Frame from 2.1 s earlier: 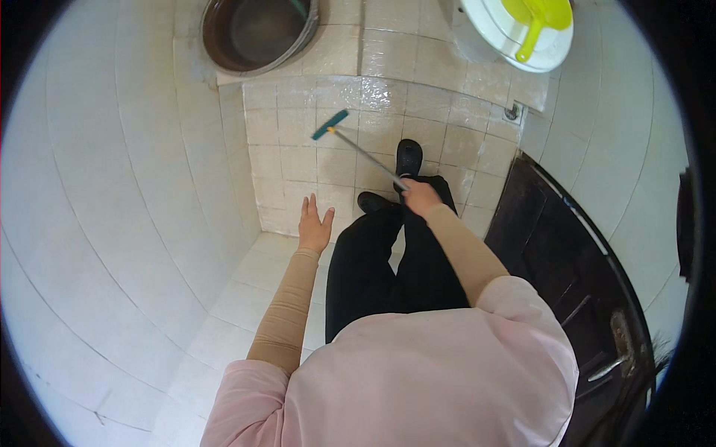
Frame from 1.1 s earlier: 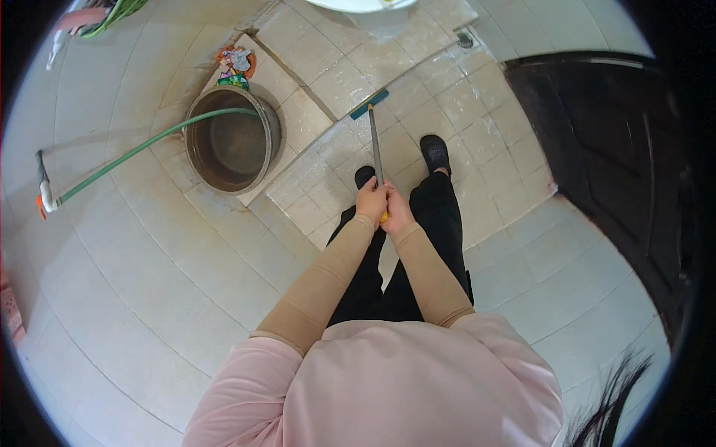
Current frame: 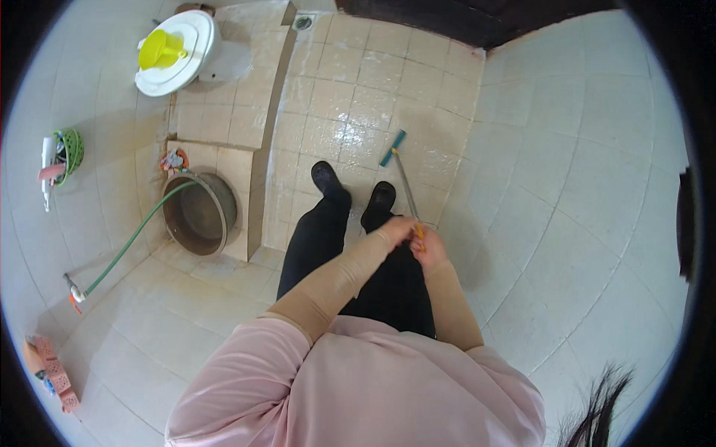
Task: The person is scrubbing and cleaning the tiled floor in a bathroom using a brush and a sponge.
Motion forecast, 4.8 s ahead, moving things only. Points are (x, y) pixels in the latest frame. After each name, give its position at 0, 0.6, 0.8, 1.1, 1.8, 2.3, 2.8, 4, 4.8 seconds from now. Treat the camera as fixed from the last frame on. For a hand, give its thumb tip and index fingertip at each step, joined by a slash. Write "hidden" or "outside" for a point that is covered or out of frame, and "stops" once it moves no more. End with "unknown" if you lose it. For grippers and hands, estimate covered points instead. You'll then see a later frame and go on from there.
long-handled teal floor brush: (403, 179) (434, 192) (384, 183) (266, 164) (348, 156) (276, 125) (364, 130) (459, 145) (290, 84)
left hand: (417, 219)/(419, 224) (318, 211)/(315, 206) (246, 210)/(242, 206) (223, 204)/(221, 201) (276, 190)/(279, 187) (294, 167)/(291, 142) (380, 174)/(386, 158) (445, 170)/(443, 174) (267, 112)/(268, 121)
right hand: (418, 222)/(414, 223) (414, 219)/(422, 213) (353, 210)/(369, 204) (241, 196)/(256, 189) (358, 213)/(368, 201) (291, 156)/(295, 150) (395, 171)/(392, 173) (443, 164)/(440, 163) (258, 113)/(263, 115)

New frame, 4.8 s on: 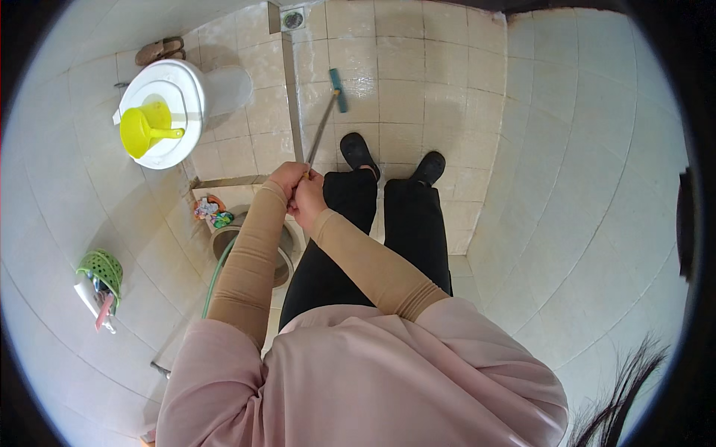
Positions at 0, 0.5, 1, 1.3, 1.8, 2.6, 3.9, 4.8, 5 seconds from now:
long-handled teal floor brush: (323, 125) (338, 119) (299, 117) (386, 104) (394, 79) (469, 66) (516, 136) (481, 79) (451, 75)
dark brown wooden door: (526, 4) (526, 4) (526, 4) (526, 4) (526, 4) hidden hidden outside outside
left hand: (308, 165)/(312, 174) (384, 160)/(375, 155) (328, 136)/(326, 141) (420, 143)/(408, 136) (345, 61)/(340, 55) unknown
right hand: (302, 175)/(306, 170) (365, 169)/(360, 165) (318, 148)/(315, 147) (418, 158)/(414, 155) (423, 131)/(419, 123) (479, 139)/(479, 121) (506, 187)/(509, 175) (450, 106)/(458, 104) (424, 112)/(434, 107)

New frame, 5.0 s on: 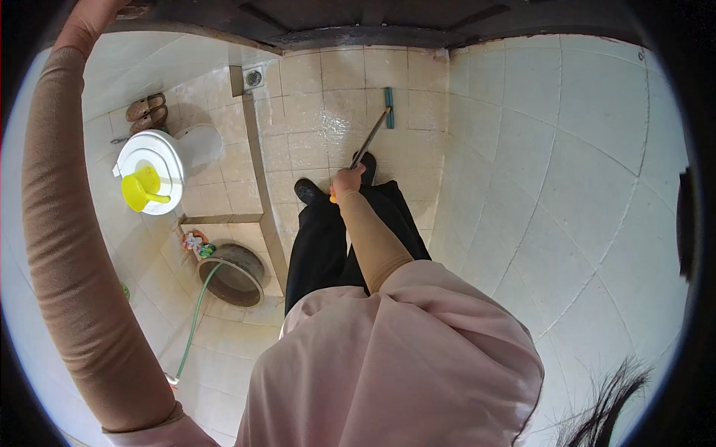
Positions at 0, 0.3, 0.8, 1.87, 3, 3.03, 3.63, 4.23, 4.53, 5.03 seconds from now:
long-handled teal floor brush: (373, 134) (431, 109) (383, 110) (418, 99) (318, 111) (305, 109) (349, 113) (259, 144) (275, 147) (329, 141)
dark brown wooden door: (324, 20) (323, 20) (325, 16) (256, 8) (193, 40) (193, 41) (203, 41) (220, 46) (229, 64) (238, 68)
right hand: (346, 172)/(358, 164) (400, 138)/(410, 135) (363, 154)/(375, 145) (391, 128)/(403, 127) (277, 147)/(294, 142) (260, 144)/(280, 139) (334, 149)/(344, 142) (236, 177)/(246, 172) (288, 165)/(288, 173) (355, 183)/(357, 181)

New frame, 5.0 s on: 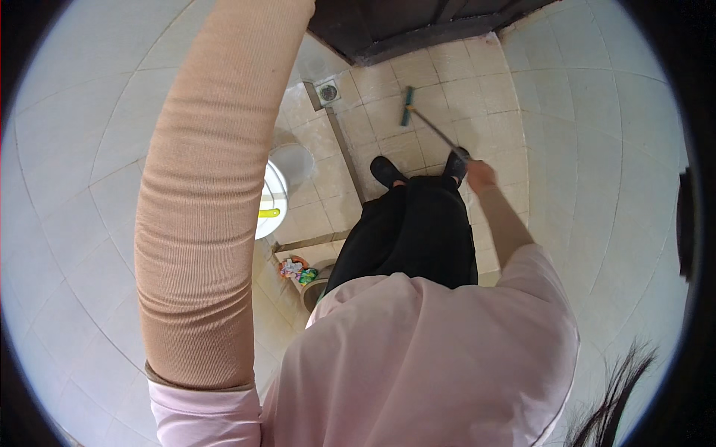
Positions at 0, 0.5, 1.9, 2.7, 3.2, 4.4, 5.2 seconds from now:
long-handled teal floor brush: (435, 131) (408, 123) (333, 190) (342, 227) (300, 253) (281, 259) (285, 253)
dark brown wooden door: (408, 25) outside outside stops
left hand: outside outside (394, 297)/(386, 297) (437, 336)/(440, 332) (411, 439)/outside outside outside
right hand: (469, 166)/(470, 165) (423, 133)/(424, 133) (373, 158)/(366, 155) (382, 209)/(373, 202) (326, 234)/(318, 229) (308, 251)/(298, 244) (320, 241)/(310, 235)

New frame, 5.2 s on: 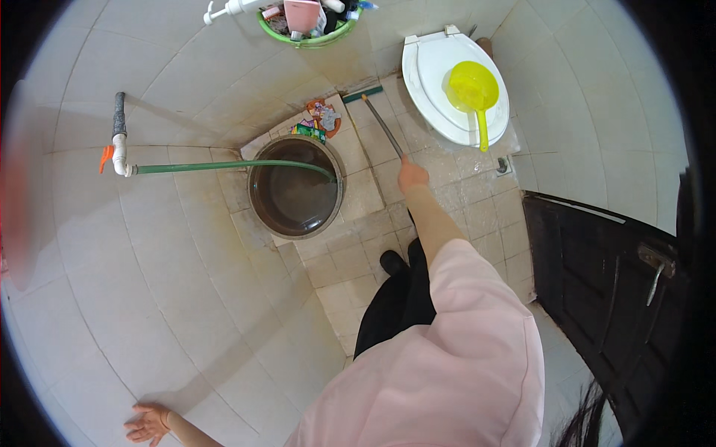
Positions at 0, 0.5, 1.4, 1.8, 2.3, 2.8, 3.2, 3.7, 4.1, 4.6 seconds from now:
long-handled teal floor brush: (381, 123) (400, 153) (421, 140) (448, 192) (455, 206) (449, 216) (470, 220) (440, 194) (441, 199) (415, 176)
left hand: (135, 409)/(128, 428) (134, 406)/(124, 424) (133, 405)/(126, 425) (132, 403)/(124, 422) (128, 400)/(121, 421) (127, 398)/(120, 420) (127, 394)/(119, 417) (132, 397)/(120, 419) (154, 392)/(134, 408) (149, 385)/(133, 404)
right hand: (407, 172)/(407, 157) (427, 216)/(430, 195) (460, 194)/(454, 176) (480, 249)/(479, 234) (477, 261)/(477, 244) (465, 270)/(468, 253) (476, 272)/(479, 257) (460, 247)/(461, 230) (476, 250)/(474, 235) (459, 224)/(452, 208)

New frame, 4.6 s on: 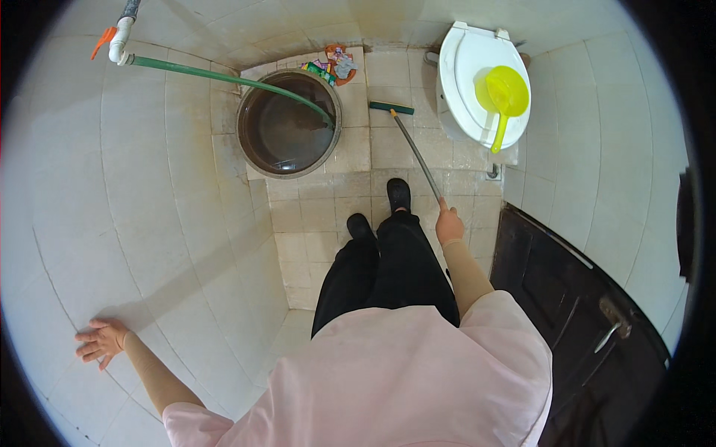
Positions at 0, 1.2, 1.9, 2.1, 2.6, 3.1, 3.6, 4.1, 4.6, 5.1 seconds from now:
long-handled teal floor brush: (415, 150) (424, 104) (405, 86) (411, 136) (410, 208) (372, 159) (368, 174) (364, 144) (369, 223) (409, 224)
yellow-green plastic water dipper: (503, 94) (492, 88) (281, 219) (262, 256) (251, 277) (230, 305) (228, 309) (230, 307) (239, 299) (254, 276)
left hand: (92, 315)/(75, 337) (484, 109)/(481, 126) (286, 260)/(300, 268) (270, 294)/(281, 289) (259, 307)/(266, 301) (240, 328)/(252, 329) (236, 331)/(249, 333) (234, 330)/(248, 332) (243, 323)/(257, 326) (252, 303)/(266, 308)
right hand: (443, 211)/(441, 193) (434, 166)/(436, 156) (426, 135)/(426, 125) (435, 191)/(437, 179) (442, 260)/(442, 247) (395, 204)/(396, 193) (391, 216)/(392, 205) (384, 190)/(385, 176) (411, 267)/(405, 250) (446, 277)/(443, 261)

